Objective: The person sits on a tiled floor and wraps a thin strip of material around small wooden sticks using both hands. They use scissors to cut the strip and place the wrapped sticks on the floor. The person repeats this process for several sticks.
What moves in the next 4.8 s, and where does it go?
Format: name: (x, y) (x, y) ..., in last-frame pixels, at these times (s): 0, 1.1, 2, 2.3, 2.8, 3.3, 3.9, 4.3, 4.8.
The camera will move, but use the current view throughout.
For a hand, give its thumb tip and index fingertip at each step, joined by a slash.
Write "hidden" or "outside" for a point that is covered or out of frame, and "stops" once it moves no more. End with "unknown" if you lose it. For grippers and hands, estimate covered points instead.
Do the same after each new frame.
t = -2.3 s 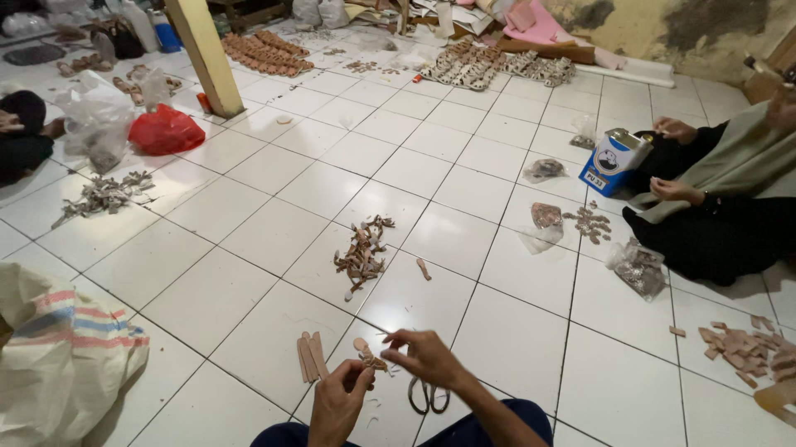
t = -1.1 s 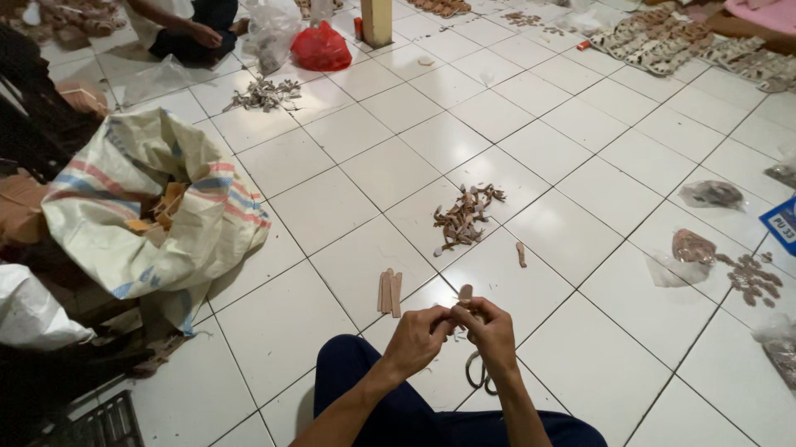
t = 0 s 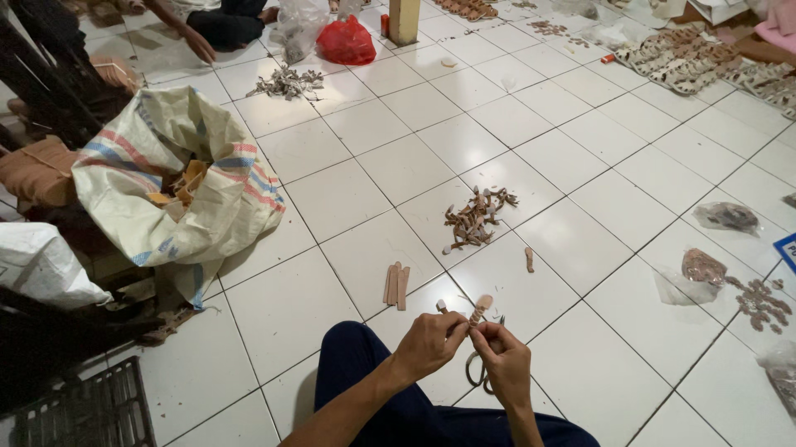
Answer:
braided tan strip with rounded ends: (476, 318) (496, 328) (489, 327) (494, 318) (493, 293) (489, 288) (485, 305) (437, 300) (450, 299)
left hand: (466, 327)/(463, 329) (487, 343)/(487, 332) (481, 342)/(482, 341) (485, 332)/(485, 329) (485, 307)/(485, 300) (486, 305)/(491, 301) (476, 324)/(478, 317) (435, 319)/(431, 321) (434, 317)/(434, 317)
right hand: (474, 331)/(473, 326) (500, 338)/(490, 336) (494, 348)/(494, 338) (495, 338)/(493, 329) (491, 308)/(487, 310) (499, 305)/(500, 297) (486, 321)/(488, 315) (440, 317)/(447, 310) (462, 315)/(459, 314)

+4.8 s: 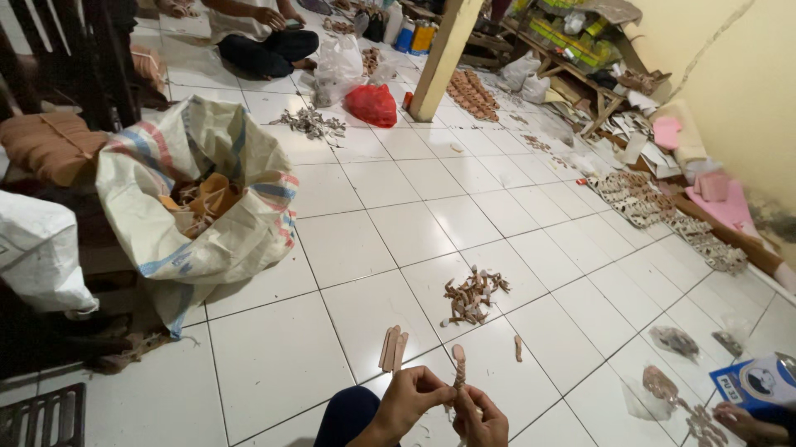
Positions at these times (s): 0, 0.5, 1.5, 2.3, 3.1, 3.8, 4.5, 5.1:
braided tan strip with rounded ends: (459, 374) (516, 368) (581, 362) (522, 385) (499, 374) (517, 428) (482, 395) (480, 438)
left hand: (453, 392)/(447, 391) (515, 391)/(517, 387) (540, 391)/(541, 386) (516, 390)/(517, 384) (471, 336)/(474, 337) outside (487, 394)/(484, 390) outside
right hand: (463, 393)/(457, 391) (525, 391)/(517, 385) (589, 366)/(559, 365) (530, 380)/(529, 378) (520, 416)/(515, 415) (530, 399)/(521, 381) (483, 405)/(474, 401) (479, 415)/(479, 404)

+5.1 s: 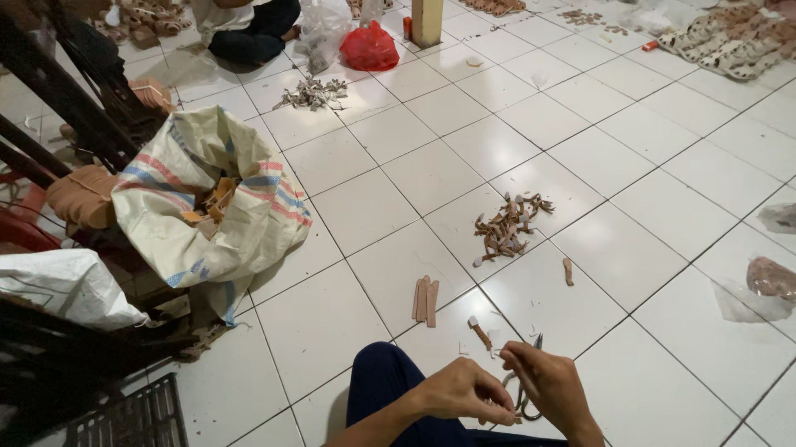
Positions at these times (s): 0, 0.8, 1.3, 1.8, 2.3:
braided tan strip with rounded ends: (507, 379) (523, 369) (512, 381) (525, 381) (529, 355)
left hand: (502, 412)/(502, 409) (517, 428)/(523, 426) outside (504, 336)/(488, 290) (515, 368)/(528, 315)
right hand: (505, 356)/(506, 344) (521, 358)/(525, 353) (504, 371)/(519, 396) (530, 376)/(528, 368) (518, 364)/(534, 349)

